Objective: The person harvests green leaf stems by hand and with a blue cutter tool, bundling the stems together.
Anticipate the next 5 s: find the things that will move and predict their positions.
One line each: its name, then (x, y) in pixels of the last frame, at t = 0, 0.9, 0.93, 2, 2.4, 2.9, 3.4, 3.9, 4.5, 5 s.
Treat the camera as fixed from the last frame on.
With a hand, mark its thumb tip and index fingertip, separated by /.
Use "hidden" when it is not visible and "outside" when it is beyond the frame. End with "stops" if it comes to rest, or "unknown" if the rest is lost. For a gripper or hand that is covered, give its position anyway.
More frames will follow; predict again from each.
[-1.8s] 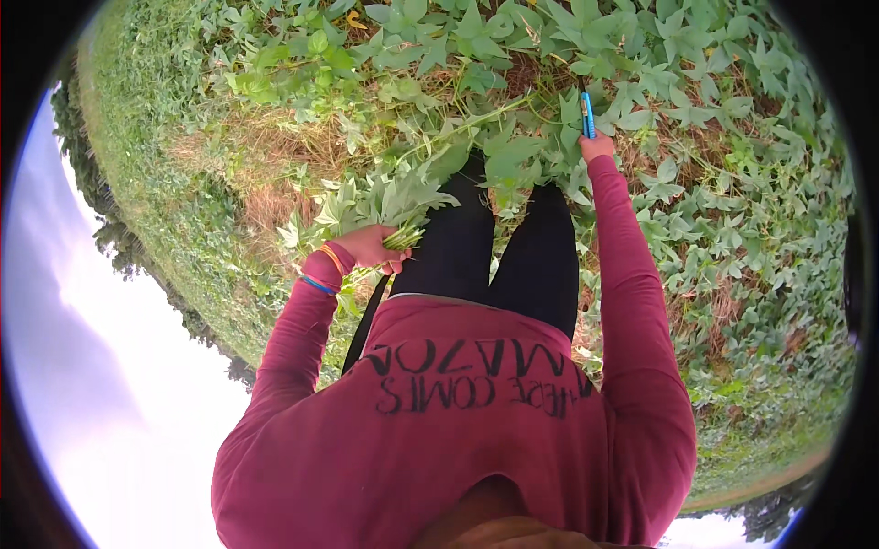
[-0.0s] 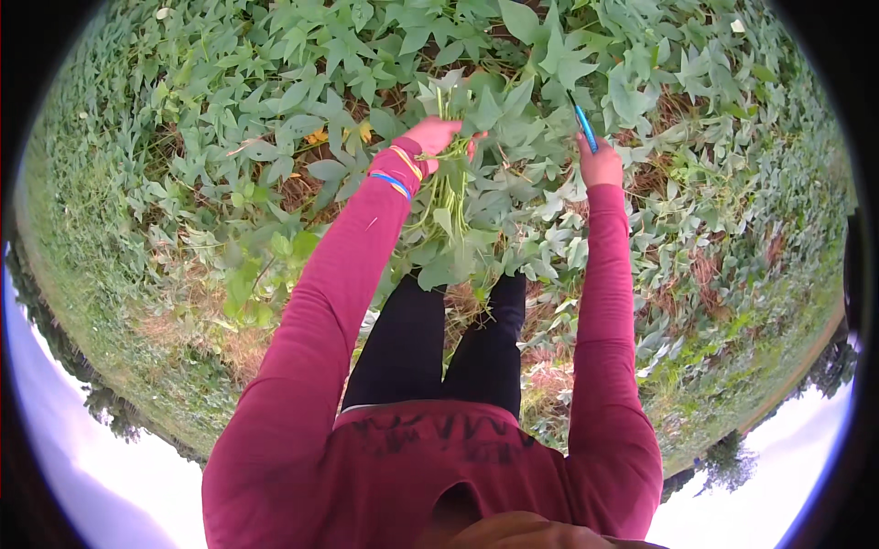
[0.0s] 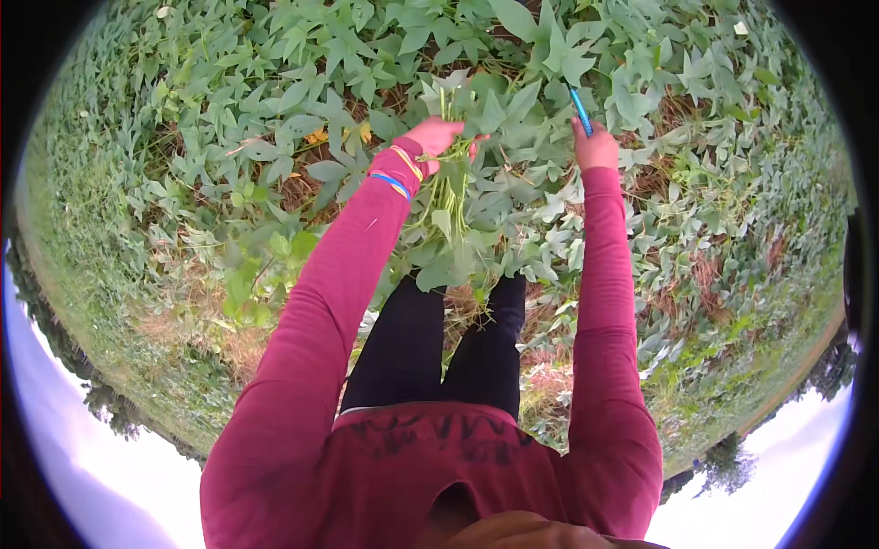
blue utility cutter: (580, 108) (656, 156) (653, 154) (527, 123) (539, 59) (556, 72) (549, 150) (475, 186) (430, 166) (584, 7)
bundle of green leafy stems: (449, 172) (417, 220) (410, 217) (468, 149) (452, 144) (437, 163) (437, 256) (432, 223) (367, 215) (381, 290)
left hand: (474, 130)/(481, 136) (426, 186)/(437, 174) (420, 177)/(429, 164) (484, 102)/(477, 102) (473, 99)/(468, 108) (458, 131)/(461, 134) (447, 222)/(460, 215) (454, 201)/(447, 179) (386, 207)/(384, 173) (397, 300)/(405, 291)
right hand: (574, 121)/(582, 129) (590, 150)/(601, 135) (589, 149)/(600, 136) (522, 133)/(522, 119) (541, 70)/(558, 76) (549, 88)/(557, 92) (527, 159)/(527, 151) (484, 200)/(490, 192) (419, 198)/(417, 176) (588, 19)/(595, 15)

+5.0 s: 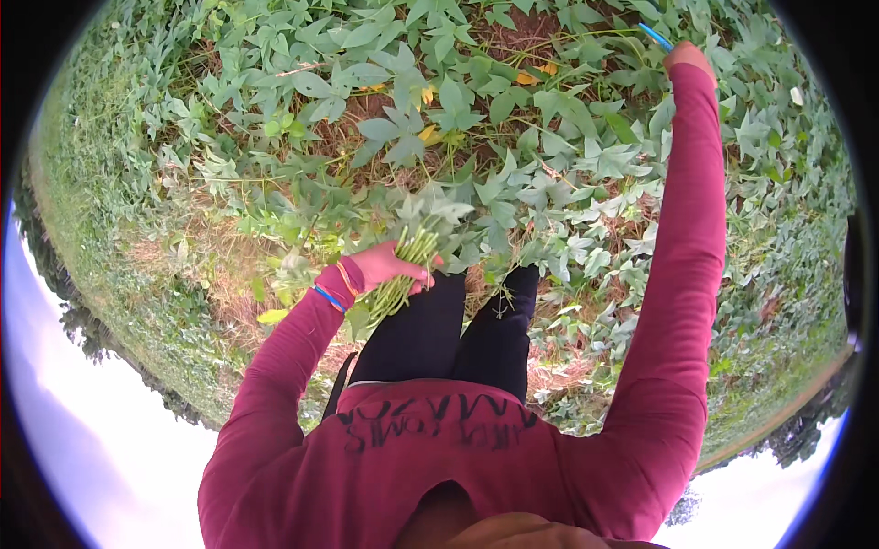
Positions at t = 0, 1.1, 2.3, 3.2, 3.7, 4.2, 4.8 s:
blue utility cutter: (655, 36) (508, 165) (378, 110) (327, 232) (309, 291) (415, 140) (506, 116)
bundle of green leafy stems: (405, 261) (432, 228) (348, 215) (325, 258) (333, 213) (339, 257) (414, 249)
left hand: (422, 273)/(429, 265) (452, 256)/(444, 235) (329, 180)/(340, 173) (322, 240)/(323, 227) (325, 191)/(339, 187) (341, 235)/(345, 217) (450, 262)/(442, 235)
right hand: (657, 48)/(662, 45) (501, 181)/(502, 176) (380, 130)/(382, 115) (250, 51)/(250, 40) (333, 288)/(310, 272) (433, 147)/(453, 148) (477, 144)/(474, 124)

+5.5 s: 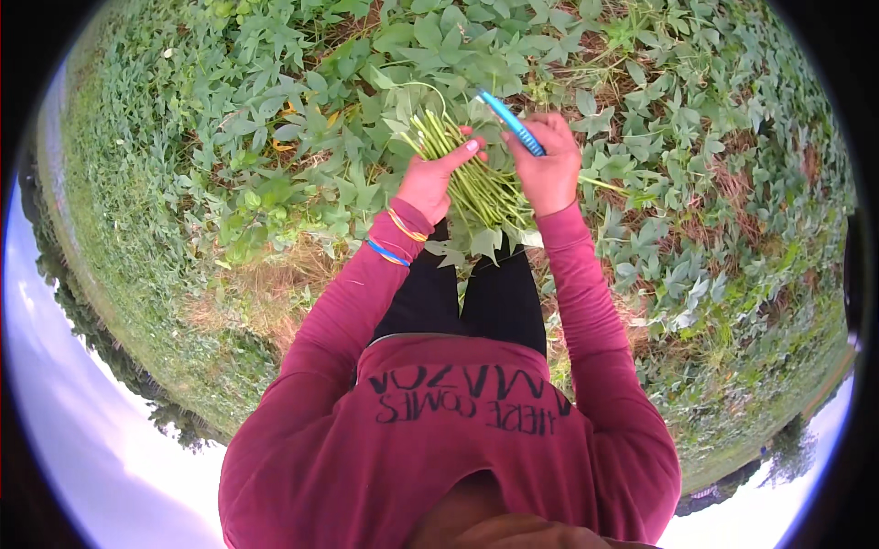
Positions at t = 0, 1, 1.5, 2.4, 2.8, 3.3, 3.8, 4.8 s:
blue utility cutter: (510, 121) (543, 63) (558, 189) (570, 165) (569, 129) (539, 145) (606, 72) (627, 202)
bundle of green leafy stems: (467, 172) (415, 185) (454, 165) (513, 179) (509, 147) (504, 139) (501, 194) (586, 190)
left hand: (470, 147)/(466, 135) (434, 196)/(433, 170) (485, 150)/(475, 155) (528, 198)/(518, 184) (533, 162)/(524, 150) (517, 123)/(514, 116) (514, 195)/(513, 189) (612, 181)/(604, 180)
right hand: (521, 133)/(523, 120) (538, 80)/(539, 76) (545, 201)/(543, 190) (550, 172)/(548, 168) (540, 134)/(543, 126) (527, 157)/(529, 148) (592, 77)/(594, 73) (623, 207)/(618, 222)

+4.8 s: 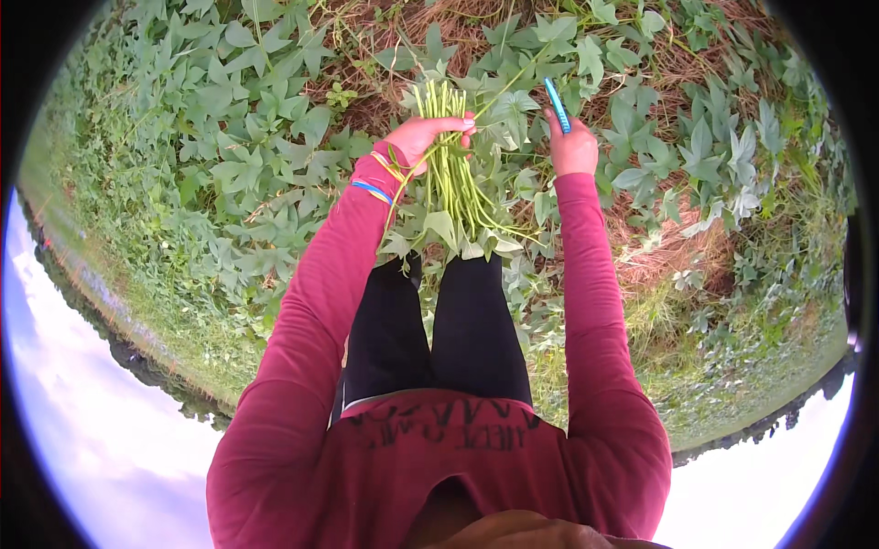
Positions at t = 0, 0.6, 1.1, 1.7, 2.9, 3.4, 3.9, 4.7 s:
blue utility cutter: (556, 104) (693, 151) (493, 116) (566, 265) (480, 243) (353, 187) (406, 195) (529, 239)
bundle of green leafy stems: (448, 158) (387, 196) (345, 218) (559, 202) (411, 224) (299, 278) (311, 260) (328, 251)
left hand: (468, 120)/(473, 120) (390, 157)/(393, 152) (347, 200)/(348, 186) (591, 202)/(588, 196) (424, 207)/(426, 188) (291, 259)/(293, 238) (327, 276)/(330, 261) (348, 251)/(349, 236)
right hand: (551, 117)/(568, 135) (618, 131)/(628, 117) (498, 135)/(498, 121) (575, 245)/(585, 236) (476, 243)/(482, 236) (329, 223)/(327, 209) (415, 210)/(414, 200) (546, 250)/(547, 246)

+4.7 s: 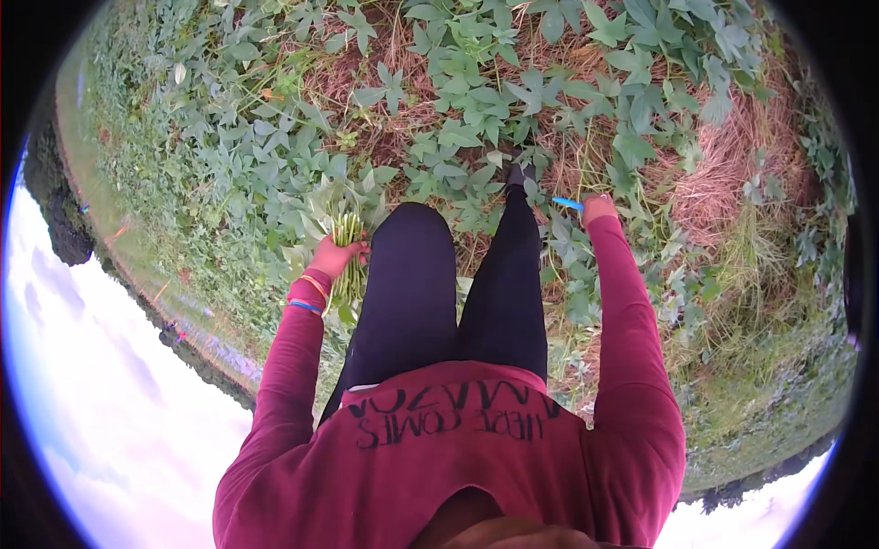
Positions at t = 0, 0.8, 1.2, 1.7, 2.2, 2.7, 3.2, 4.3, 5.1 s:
blue utility cutter: (567, 205) (446, 47) (380, 2) (523, 4) (571, 13) (525, 36) (563, 64) outside outside
bundle of green leafy stems: (346, 247) (324, 71) outside outside (429, 44) (465, 8) outside (275, 69) (289, 56)
left hand: (361, 244)/(363, 234) (344, 68)/(350, 65) outside outside (441, 56)/(455, 56) outside outside (275, 43)/(285, 45) (301, 35)/(309, 33)
right hand: (588, 209)/(589, 205) (463, 72)/(459, 55) (402, 5)/outside (512, 10)/(509, 22) (538, 7)/(542, 6) (484, 19)/(507, 11) (517, 46)/(525, 41) outside outside

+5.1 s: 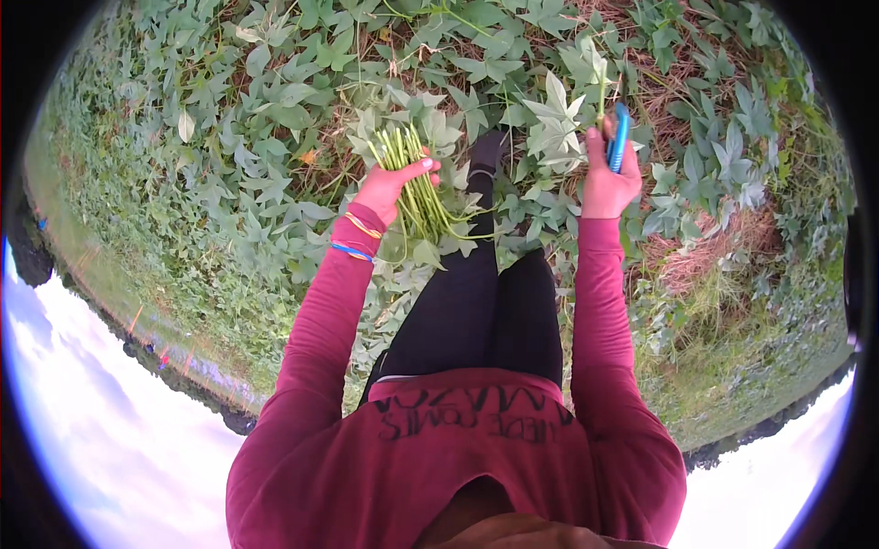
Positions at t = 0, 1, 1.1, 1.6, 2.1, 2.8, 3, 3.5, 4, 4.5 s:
blue utility cutter: (619, 135) (606, 135) (616, 125) (484, 127) (449, 65) (365, 92) (440, 5) outside (662, 98) (470, 132)
bundle of green leafy stems: (415, 185) (399, 235) (402, 237) (394, 253) (410, 236) (378, 72) (386, 86) (391, 111) (452, 160) (423, 131)
left hand: (434, 165)/(433, 155) (420, 248)/(424, 238) (422, 246)/(425, 238) (413, 254)/(416, 246) (425, 242)/(424, 233) (383, 39)/(393, 45) (365, 45)/(374, 46) (383, 85)/(394, 81) (472, 128)/(473, 121) (431, 98)/(436, 85)
right hand: (578, 135)/(585, 123) (579, 142)/(582, 137) (590, 137)/(592, 132) (500, 139)/(496, 133) (426, 72)/(422, 73) (393, 80)/(376, 60) (418, 39)/(435, 22) outside (637, 110)/(653, 88) (489, 155)/(474, 121)

